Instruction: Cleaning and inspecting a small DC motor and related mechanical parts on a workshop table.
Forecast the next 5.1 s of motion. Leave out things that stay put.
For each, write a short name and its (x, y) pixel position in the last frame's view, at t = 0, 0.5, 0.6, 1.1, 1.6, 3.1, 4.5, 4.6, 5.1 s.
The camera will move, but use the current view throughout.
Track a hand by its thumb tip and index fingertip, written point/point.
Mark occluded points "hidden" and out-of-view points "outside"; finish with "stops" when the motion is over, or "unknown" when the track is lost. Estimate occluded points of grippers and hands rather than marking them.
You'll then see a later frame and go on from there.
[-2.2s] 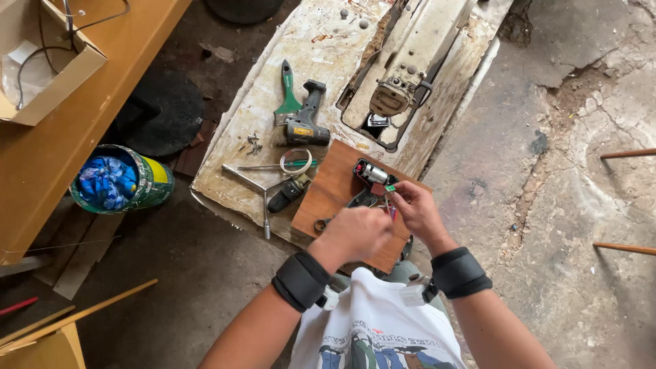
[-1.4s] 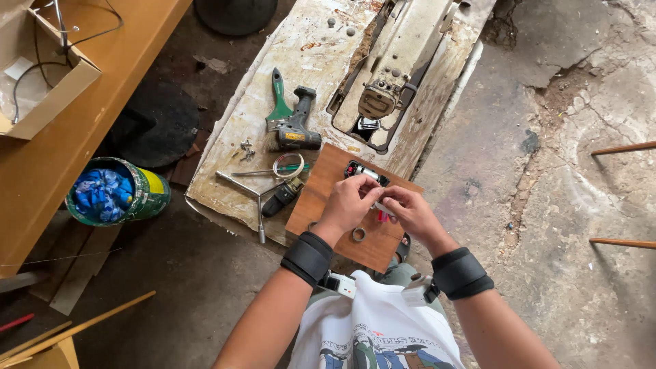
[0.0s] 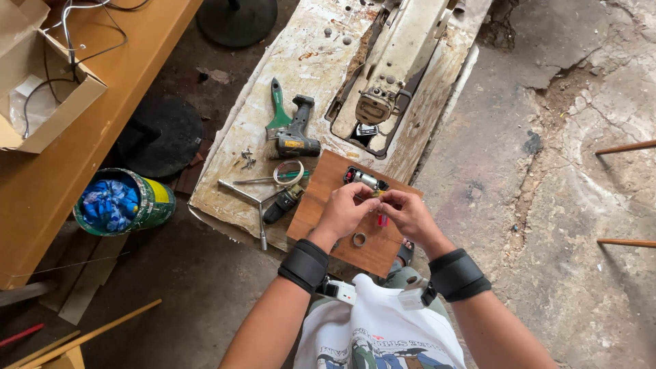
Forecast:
right hand: (377, 205)/(375, 205) (375, 209)/(377, 208) (376, 208)/(375, 208) (376, 205)/(379, 199) (373, 203)/(370, 202) (382, 200)/(381, 202) (385, 200)/(388, 189) (388, 197)/(392, 193) (379, 196)/(378, 197)

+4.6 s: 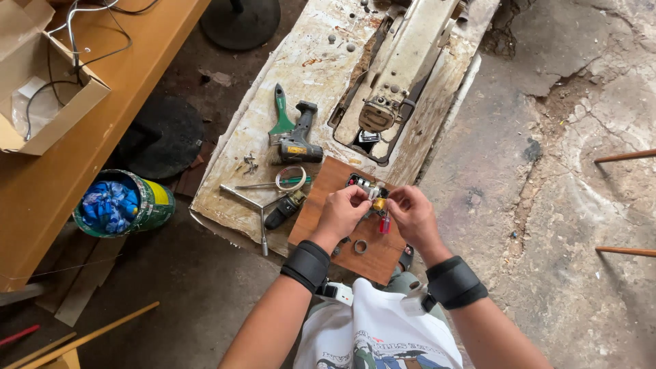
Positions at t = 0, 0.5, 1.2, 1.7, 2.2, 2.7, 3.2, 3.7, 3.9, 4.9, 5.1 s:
white tape strip: (375, 195) (375, 198) (374, 198) (378, 207) (379, 205) (385, 205) (383, 208) (381, 207) (377, 203) (373, 194) (375, 197)
left hand: (370, 201)/(368, 200) (372, 203)/(373, 198) (372, 202)/(369, 200) (373, 214)/(375, 202) (372, 212)/(363, 212) (380, 221)/(375, 221) (379, 212)/(376, 205) (377, 208)/(377, 204) (376, 203)/(376, 202) (373, 196)/(370, 196) (373, 199)/(372, 196)
right hand: (388, 202)/(392, 198) (379, 201)/(378, 201) (374, 205)/(372, 203) (378, 210)/(375, 210) (380, 208)/(380, 205) (384, 206)/(384, 202) (385, 207)/(383, 201) (382, 207)/(383, 210) (380, 208)/(382, 211) (378, 202)/(375, 202) (377, 203)/(372, 202)

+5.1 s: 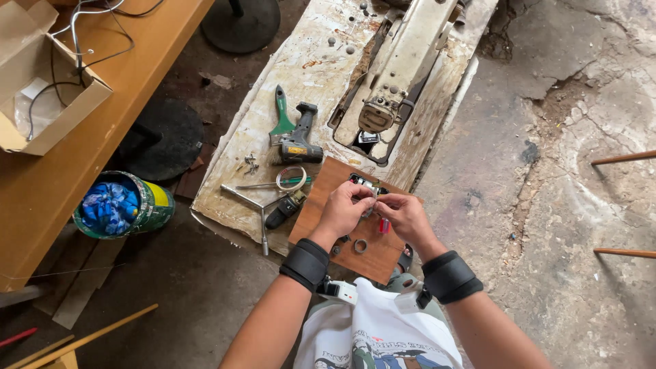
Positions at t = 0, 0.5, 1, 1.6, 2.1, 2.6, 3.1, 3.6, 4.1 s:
white tape strip: (374, 197) (375, 204) (383, 211) (386, 207) (377, 200) (379, 201) (377, 198) stops
left hand: (371, 198)/(371, 196) (366, 208)/(363, 204) (385, 260)/(381, 250) (378, 213)/(375, 207) (375, 208)/(374, 204) (375, 203)/(375, 202) (374, 204)/(373, 201) (372, 203)/(369, 200) (372, 199)/(372, 196)
right hand: (376, 203)/(371, 202) (378, 206)/(374, 207) (387, 200)/(381, 202) (387, 200)/(381, 210) (380, 206)/(379, 205) (379, 207)/(379, 207) (379, 209)/(379, 208) (380, 212)/(383, 208) (376, 206)/(376, 203)

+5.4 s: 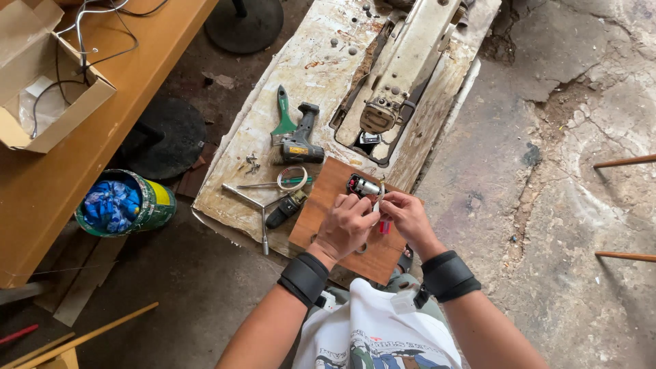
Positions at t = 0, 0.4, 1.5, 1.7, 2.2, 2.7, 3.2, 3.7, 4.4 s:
left hand: (372, 218)/(373, 219) (369, 206)/(367, 203) (375, 204)/(378, 199) (374, 201)/(377, 198) (374, 201)/(377, 203) (369, 196)/(370, 191) (371, 197)/(370, 195) (370, 206)/(370, 200) (380, 228)/(378, 223)

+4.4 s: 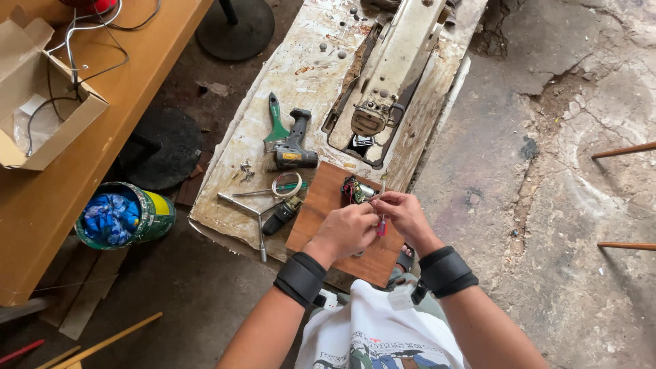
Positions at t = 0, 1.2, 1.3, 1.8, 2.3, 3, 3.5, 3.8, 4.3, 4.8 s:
left hand: (377, 229)/(375, 224) (367, 199)/(366, 196) (364, 197)/(361, 196) (364, 197)/(365, 194) (365, 201)/(367, 193) (363, 210)/(364, 207) (373, 199)/(369, 192) (375, 198)/(372, 194) (374, 198)/(371, 197) (369, 193)/(363, 194)
right hand: (376, 203)/(372, 202) (378, 207)/(380, 202) (384, 206)/(389, 198) (370, 202)/(366, 201) (368, 206)/(366, 205) (376, 199)/(373, 202) (374, 202)/(369, 203) (370, 212)/(373, 205) (367, 208)/(375, 201) (372, 207)/(376, 201)

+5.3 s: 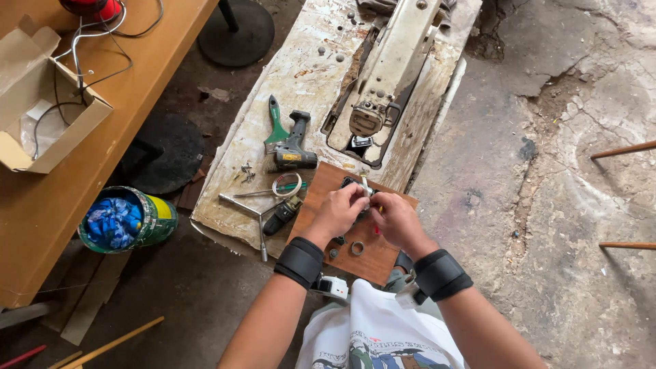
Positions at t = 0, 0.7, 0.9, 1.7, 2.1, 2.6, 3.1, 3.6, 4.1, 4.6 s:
small green circuit board with wires: hidden hidden hidden hidden (366, 188) (363, 191) (359, 185) (352, 179) (360, 191) hidden
left hand: (366, 198)/(364, 195) (365, 204)/(363, 202) (363, 201)/(362, 199) (366, 202)/(365, 193) (361, 201)/(358, 198) (363, 214)/(363, 207) (371, 200)/(364, 201) (364, 188)/(362, 195) (360, 185)/(357, 193) (366, 200)/(366, 194)
right hand: (371, 209)/(372, 204) (374, 207)/(375, 204) (375, 205)/(375, 199) (367, 205)/(362, 202) (371, 201)/(368, 200) (374, 196)/(370, 197) (365, 211)/(373, 206) (367, 209)/(376, 199) stops

